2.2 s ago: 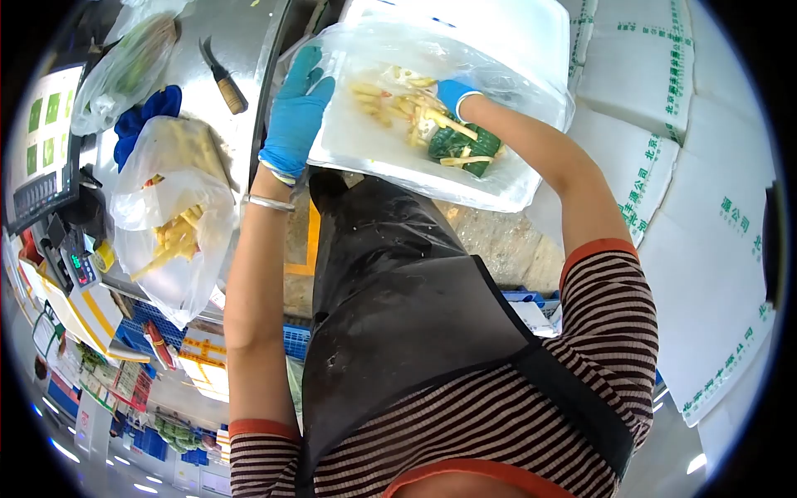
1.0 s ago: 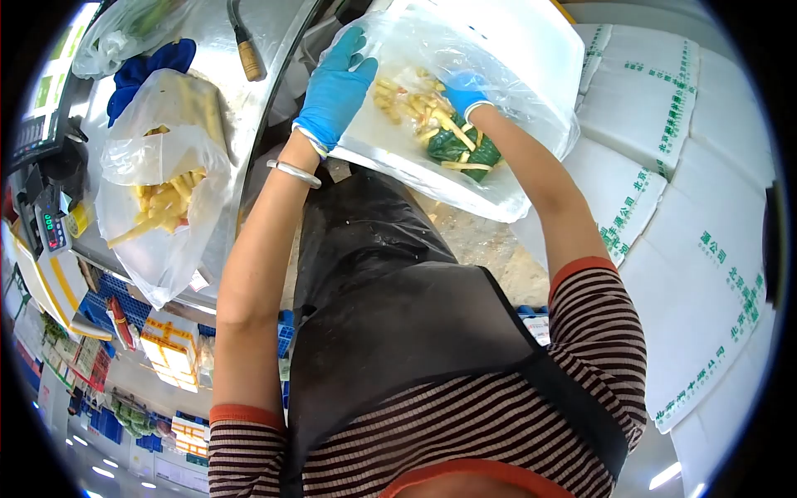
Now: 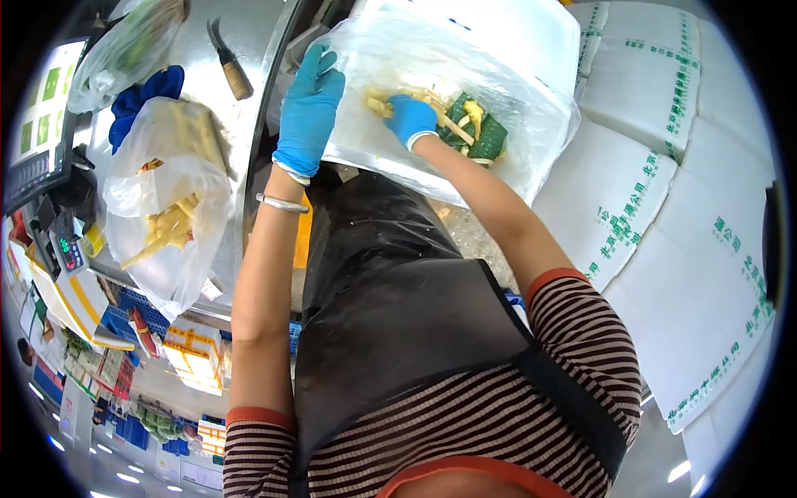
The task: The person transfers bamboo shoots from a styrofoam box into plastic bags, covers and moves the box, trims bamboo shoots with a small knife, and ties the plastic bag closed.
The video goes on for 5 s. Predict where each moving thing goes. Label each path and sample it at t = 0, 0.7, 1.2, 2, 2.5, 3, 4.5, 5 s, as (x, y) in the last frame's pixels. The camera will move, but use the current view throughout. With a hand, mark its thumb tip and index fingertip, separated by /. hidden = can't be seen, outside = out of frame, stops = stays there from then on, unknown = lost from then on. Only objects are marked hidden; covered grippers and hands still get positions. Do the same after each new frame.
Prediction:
small translucent plastic bag: hidden hidden hidden hidden hidden hidden (276, 195) (274, 212)
handful of thick bamboo shoots: (381, 105) (252, 220) (167, 216) stops
left hand: (338, 77)/(325, 47) (159, 312)/(135, 325) (169, 301)/(174, 290) (147, 308)/(106, 324) (279, 309)/(268, 293) (282, 305)/(275, 291) (276, 229)/(275, 228) (268, 269)/(259, 254)
right hand: (388, 116)/(393, 103) (256, 222)/(241, 198) (204, 286)/(178, 284) (460, 131)/(453, 106) (267, 252)/(275, 245) (282, 197)/(278, 218) (342, 215)/(339, 219) (295, 257)/(294, 249)

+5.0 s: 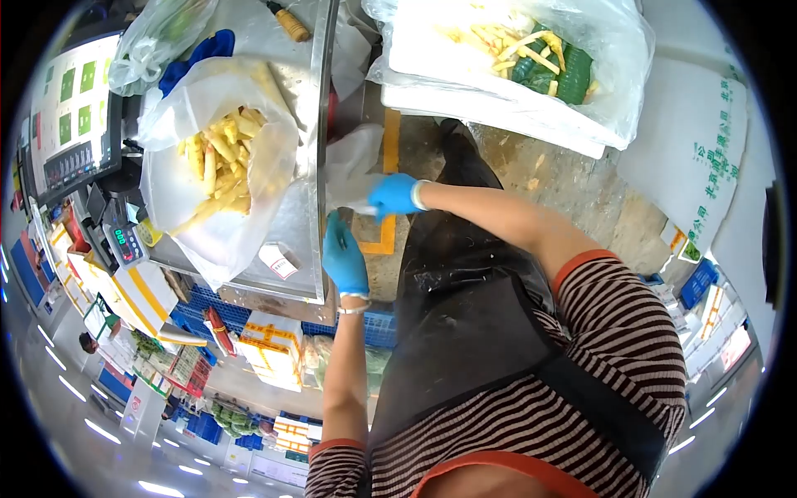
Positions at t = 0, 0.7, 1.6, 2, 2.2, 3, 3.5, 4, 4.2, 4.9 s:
small translucent plastic bag: (352, 168) (427, 221) (422, 145) (310, 27) outside outside outside outside outside outside
bunch of thin bamboo shoot scraps: (513, 45) (513, 45) (513, 45) (513, 45) (513, 45) (528, 38) outside outside outside outside
left hand: (349, 230)/(338, 213) (436, 230)/(426, 214) (344, 149)/(332, 115) (271, 86)/(275, 70) (283, 18)/(292, 11) outside outside outside outside outside
right hand: (381, 217)/(380, 210) (460, 193)/(455, 191) (593, 81)/(594, 80) (594, 83)/(590, 77) (585, 30)/(567, 8) (567, 53)/(559, 29) outside outside (554, 83)/(551, 84) (477, 37)/(479, 21)

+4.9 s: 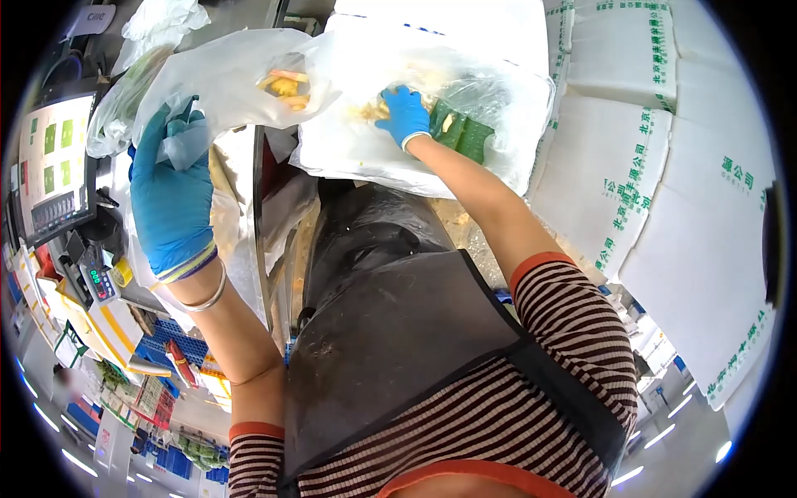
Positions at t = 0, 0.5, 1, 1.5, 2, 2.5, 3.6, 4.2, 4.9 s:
clear plastic liner with green bottles: (458, 122) (458, 122) (458, 122) (458, 122) (458, 122) (458, 122) (455, 125) (456, 120) (434, 124)
small translucent plastic bag: (255, 81) (252, 81) (242, 96) (252, 83) (255, 85) (256, 90) (255, 100) (264, 93) (255, 98)
bunch of thin bamboo shoot scraps: (285, 87) (287, 88) (268, 89) (268, 87) (267, 87) (269, 90) (266, 101) stops
left hand: (200, 132)/(183, 107) (201, 134)/(185, 105) (188, 125)/(183, 89) (180, 139)/(175, 109) (177, 141)/(184, 107) (179, 135)/(193, 110) (191, 143)/(204, 123) (204, 142)/(212, 115) (192, 145)/(207, 127)
right hand: (383, 115)/(387, 98) (415, 115)/(411, 101) (279, 88)/(251, 52) (359, 108)/(352, 100) (410, 126)/(406, 122) (420, 116)/(413, 110) (444, 125)/(444, 121) (462, 61)/(457, 62) (439, 107)/(447, 104)

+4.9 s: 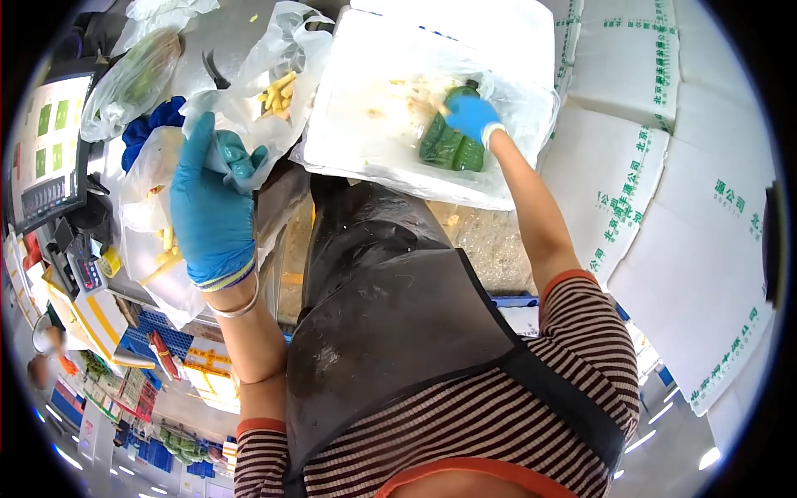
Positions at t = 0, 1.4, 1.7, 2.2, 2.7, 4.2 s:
clear plastic liner with green bottles: (451, 132) (451, 132) (451, 132) (459, 128) (506, 121) (464, 106)
small translucent plastic bag: (268, 90) (149, 82) (157, 64) (171, 52) stops
bunch of thin bamboo shoot scraps: (278, 95) (185, 62) (201, 34) stops
left hand: (203, 136)/(220, 117) (48, 200)/(54, 173) (100, 149)/(95, 138) (328, 103)/(302, 80) (373, 98)/(378, 93) (407, 115)/(393, 63)
right hand: (445, 112)/(452, 109) outside outside (541, 123)/(550, 115) (596, 119)/(590, 111) (458, 114)/(453, 97)

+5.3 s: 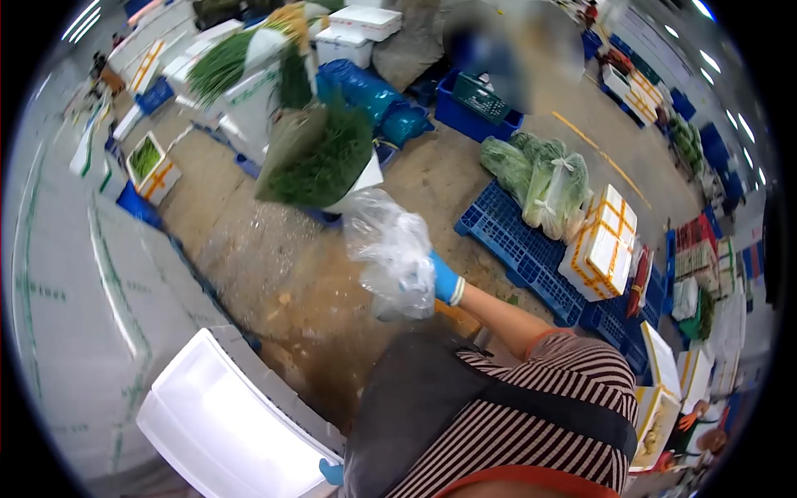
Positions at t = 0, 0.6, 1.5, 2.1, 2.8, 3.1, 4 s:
white foam box with taped-on lid: (237, 430) (284, 149) outside (387, 23) (397, 19) outside hidden
clear plastic liner with green bottles: (392, 253) (544, 149) (535, 39) (519, 15) hidden hidden hidden
left hand: (314, 439)/(310, 434) (378, 204)/(368, 204) outside (423, 14)/(421, 19) (430, 16)/(430, 17) outside (386, 84)/(387, 90)
right hand: (400, 277)/(390, 253) (544, 151)/(542, 141) (539, 28)/(539, 25) (522, 8)/(521, 11) (486, 42)/(484, 44) (493, 46)/(491, 50) (429, 39)/(427, 43)

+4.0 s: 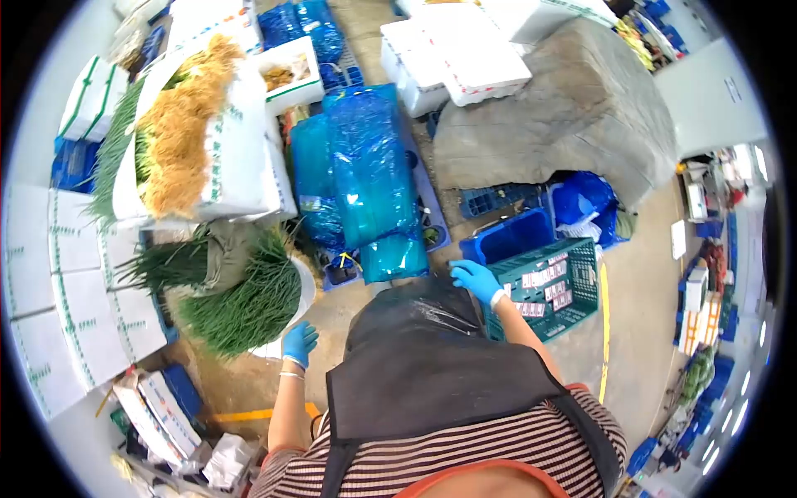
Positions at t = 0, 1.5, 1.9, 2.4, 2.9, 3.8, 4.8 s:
closed white foam box with plain lid: (473, 52) (464, 51) (457, 64) (448, 80) (485, 79) (365, 222) (188, 388)
left hand: (304, 320)/(310, 319) (444, 81)/(455, 93) (419, 98)/(429, 102) (401, 122)/(413, 121) (470, 112)/(461, 112) (383, 408)/(390, 396) (259, 459)/(254, 452)
right hand: (457, 271)/(453, 266) (510, 54)/(520, 62) (502, 71)/(517, 81) (467, 32)/(461, 37) (499, 16)/(491, 21) outside (91, 348)/(103, 358)

